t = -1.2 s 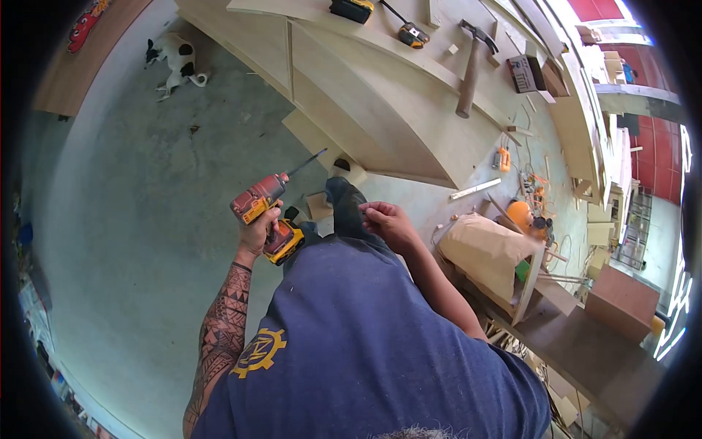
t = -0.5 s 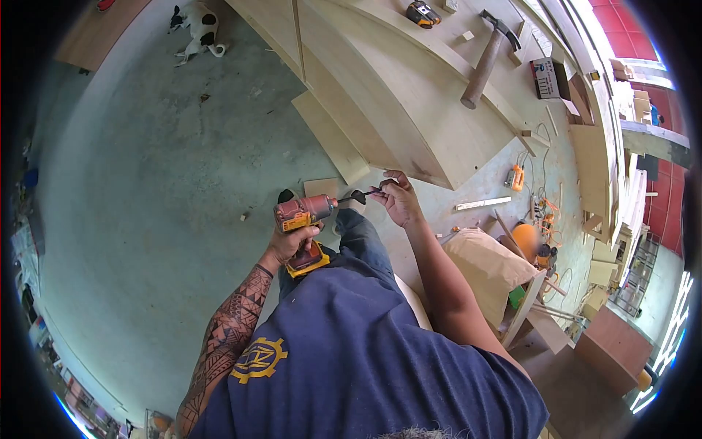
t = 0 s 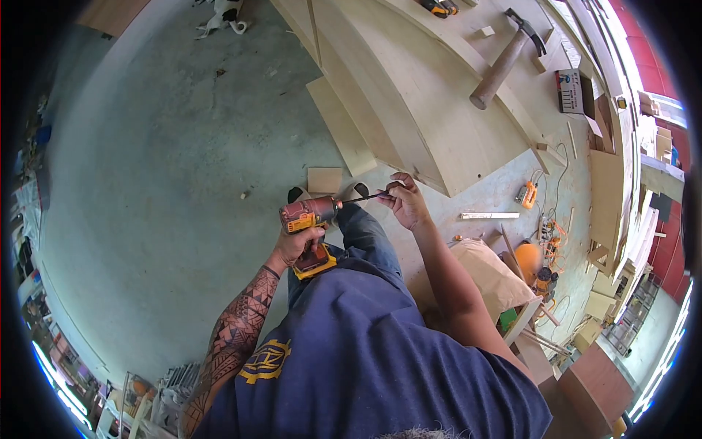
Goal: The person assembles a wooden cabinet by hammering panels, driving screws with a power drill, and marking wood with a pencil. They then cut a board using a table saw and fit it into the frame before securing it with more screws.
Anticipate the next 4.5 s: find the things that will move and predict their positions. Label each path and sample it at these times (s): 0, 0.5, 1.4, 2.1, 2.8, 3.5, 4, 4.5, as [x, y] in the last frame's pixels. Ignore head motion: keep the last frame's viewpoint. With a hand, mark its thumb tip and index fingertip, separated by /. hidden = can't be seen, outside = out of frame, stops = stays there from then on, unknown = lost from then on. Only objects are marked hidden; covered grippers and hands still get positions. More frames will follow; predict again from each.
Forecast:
red and yellow cordless drill: [310, 230] [299, 234] [305, 234] [313, 232] [315, 232] [325, 227] [346, 219] [347, 217]
small dark screw: [386, 193] [382, 196] [383, 195] [382, 192] [384, 194] [379, 179] [395, 172] [395, 171]
left hand: [321, 230]/[323, 228] [310, 232]/[313, 232] [317, 231]/[320, 229] [321, 228]/[326, 229] [325, 227]/[329, 228] [332, 222]/[337, 222] [352, 209]/[357, 211] [352, 208]/[359, 211]
right hand: [392, 191]/[392, 176] [381, 196]/[382, 182] [383, 194]/[380, 193] [385, 192]/[381, 190] [386, 189]/[383, 190] [382, 177]/[381, 176] [400, 167]/[397, 168] [399, 168]/[397, 168]

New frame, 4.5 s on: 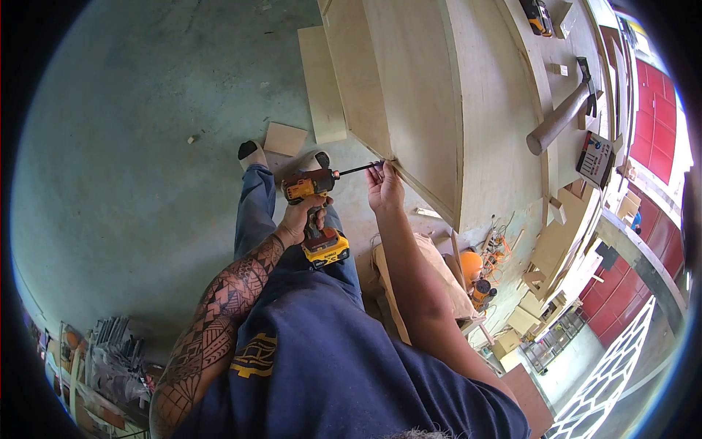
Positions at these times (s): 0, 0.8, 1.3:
left hand: [323, 198]/[330, 202] [336, 194]/[339, 203] [335, 190]/[339, 201]
right hand: [388, 160]/[383, 159] [513, 219]/[529, 208] [494, 191]/[511, 177]

